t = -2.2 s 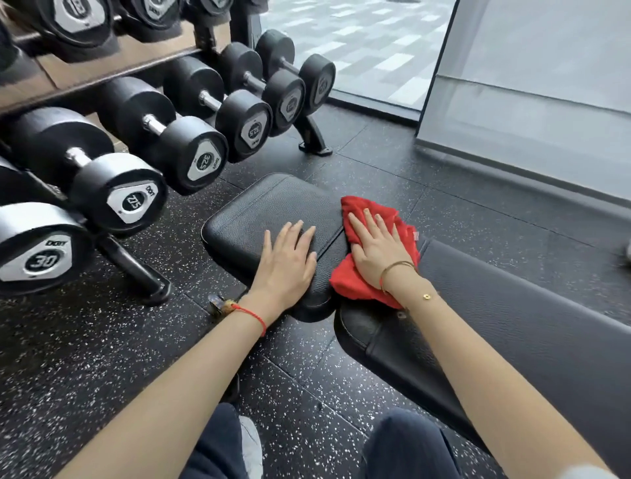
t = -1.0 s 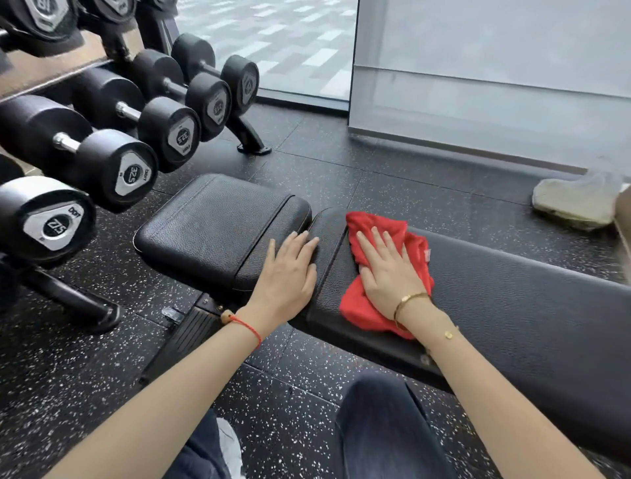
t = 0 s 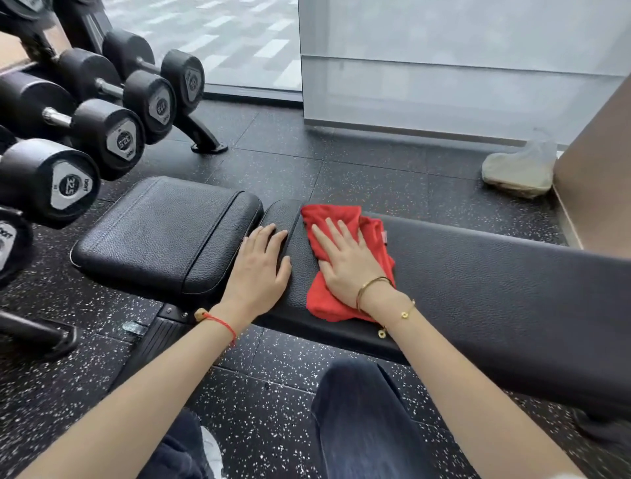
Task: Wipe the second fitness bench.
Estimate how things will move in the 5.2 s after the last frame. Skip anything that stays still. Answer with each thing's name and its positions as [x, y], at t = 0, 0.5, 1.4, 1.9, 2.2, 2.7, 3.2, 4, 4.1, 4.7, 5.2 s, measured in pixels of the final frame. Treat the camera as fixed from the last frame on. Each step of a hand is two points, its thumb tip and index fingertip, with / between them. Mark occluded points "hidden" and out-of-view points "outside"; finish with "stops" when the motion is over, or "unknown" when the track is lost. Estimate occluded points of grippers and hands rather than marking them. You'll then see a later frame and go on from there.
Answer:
red towel: [347, 263] [381, 249] [420, 270] [504, 296] [465, 324] [501, 327] [514, 275] [583, 298] [584, 316] outside outside
left hand: [286, 257]/[281, 231] [313, 255]/[310, 223] [348, 264]/[346, 236] [401, 276]/[398, 246] [399, 278]/[397, 247] [399, 278]/[396, 248] [403, 278]/[398, 248] [489, 298]/[489, 265] [505, 305]/[505, 272] [526, 314]/[523, 283] [528, 316]/[521, 285]
right hand: [321, 258]/[317, 221] [354, 241]/[355, 209] [393, 263]/[394, 227] [474, 282]/[481, 246] [434, 315]/[436, 272] [462, 314]/[470, 273] [489, 260]/[492, 231] [554, 280]/[561, 248] [554, 299]/[561, 263] outside outside

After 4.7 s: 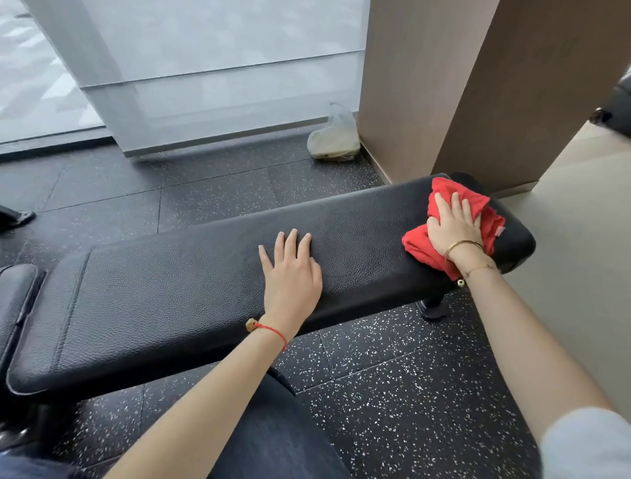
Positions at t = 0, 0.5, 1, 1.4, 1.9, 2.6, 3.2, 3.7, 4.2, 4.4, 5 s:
red towel: [455, 226] [406, 204] [459, 240] [453, 203] [385, 253] [304, 249] [335, 229] [320, 267] [240, 270] [258, 290] [202, 267]
left hand: [310, 260]/[305, 235] [312, 260]/[305, 237] [311, 260]/[305, 237] [312, 260]/[305, 236] [310, 260]/[304, 236] [224, 276]/[213, 253] [203, 283]/[189, 260] [184, 283]/[178, 262] [139, 300]/[130, 278] [139, 301]/[130, 278] [134, 299]/[130, 276]
right hand: [435, 217]/[441, 193] [384, 194]/[385, 174] [439, 228]/[447, 201] [433, 192]/[439, 171] [358, 244]/[352, 213] [276, 247]/[270, 216] [308, 218]/[308, 191] [293, 264]/[282, 231] [209, 271]/[200, 238] [230, 291]/[214, 257] [170, 270]/[156, 239]

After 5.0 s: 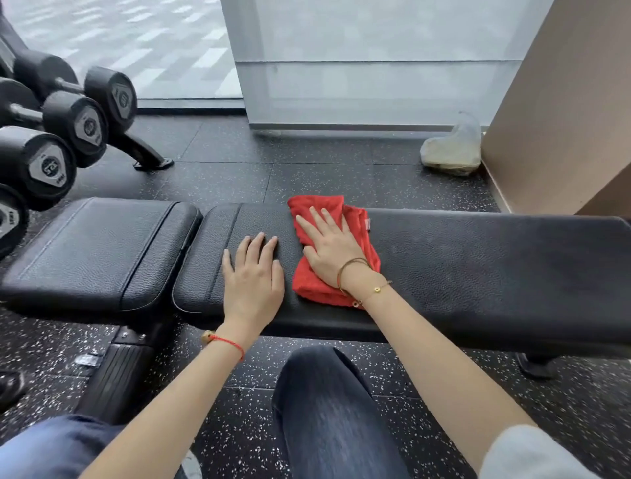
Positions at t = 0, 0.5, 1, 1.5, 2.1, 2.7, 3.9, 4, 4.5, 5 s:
red towel: [332, 250] [372, 245] [313, 271] [364, 255] [448, 252] [532, 294] [568, 289] [580, 293] [521, 259] [340, 244]
left hand: [276, 262]/[271, 240] [254, 263]/[249, 241] [241, 260]/[236, 241] [290, 250]/[287, 227] [350, 255]/[347, 233] [435, 255]/[432, 227] [480, 262]/[472, 238] [478, 261]/[471, 238] [349, 238]/[348, 215] [255, 250]/[250, 234]
right hand: [306, 245]/[300, 213] [347, 234]/[343, 204] [285, 270]/[272, 236] [337, 245]/[335, 212] [424, 233]/[428, 205] [506, 275]/[511, 240] [538, 269]/[537, 236] [553, 273]/[552, 240] [499, 236]/[506, 210] [312, 236]/[310, 206]

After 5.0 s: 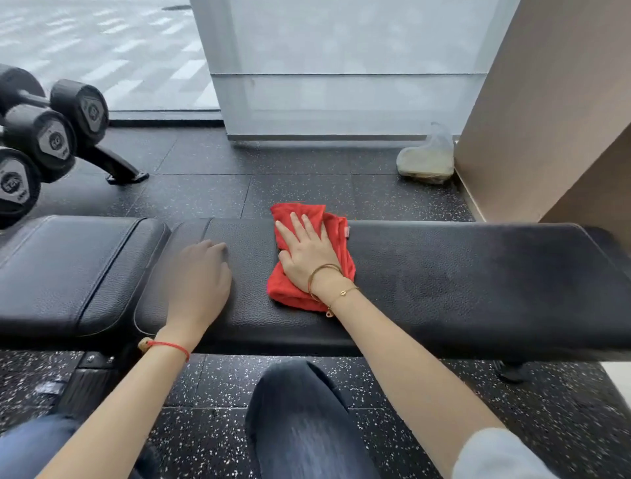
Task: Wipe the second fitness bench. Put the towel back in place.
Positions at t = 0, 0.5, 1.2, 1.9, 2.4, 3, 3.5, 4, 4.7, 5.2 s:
red towel: [311, 257] [363, 286] [280, 275] [305, 291] [292, 288] [207, 298] [102, 213] hidden hidden hidden
left hand: [223, 266]/[218, 250] [211, 271]/[208, 252] [210, 271]/[208, 250] [211, 274]/[212, 255] [212, 294]/[218, 270] [148, 307]/[152, 285] outside unknown
right hand: [282, 250]/[279, 220] [336, 276]/[327, 242] [250, 275]/[240, 241] [307, 276]/[339, 242] [300, 280]/[303, 263] [210, 286]/[214, 260] [119, 197]/[131, 150] unknown

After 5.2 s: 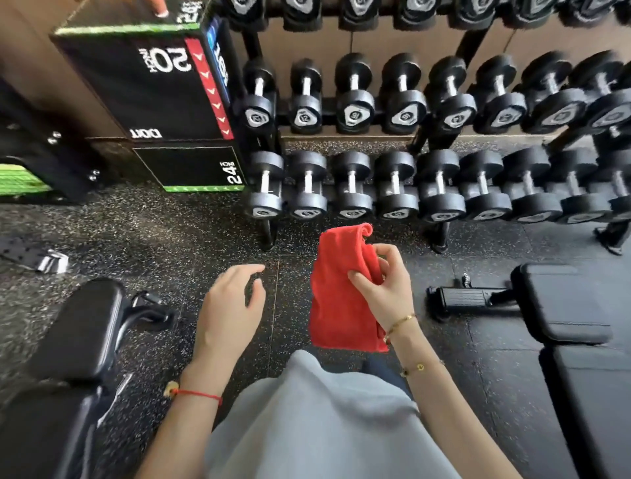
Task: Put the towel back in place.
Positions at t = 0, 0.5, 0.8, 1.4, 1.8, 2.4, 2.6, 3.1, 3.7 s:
red towel: [345, 288] [219, 216] [149, 148] [56, 101] [34, 81] [54, 25] [61, 3] outside [103, 14]
left hand: [256, 283]/[261, 268] [139, 236]/[144, 226] [71, 168]/[73, 160] outside outside [8, 25]/[16, 25] [19, 6]/[25, 5] outside [65, 6]/[71, 5]
right hand: [350, 274]/[364, 257] [217, 203]/[223, 187] [148, 137]/[151, 120] [55, 92]/[59, 78] [37, 74]/[40, 61] [57, 19]/[59, 6] outside outside [106, 8]/outside

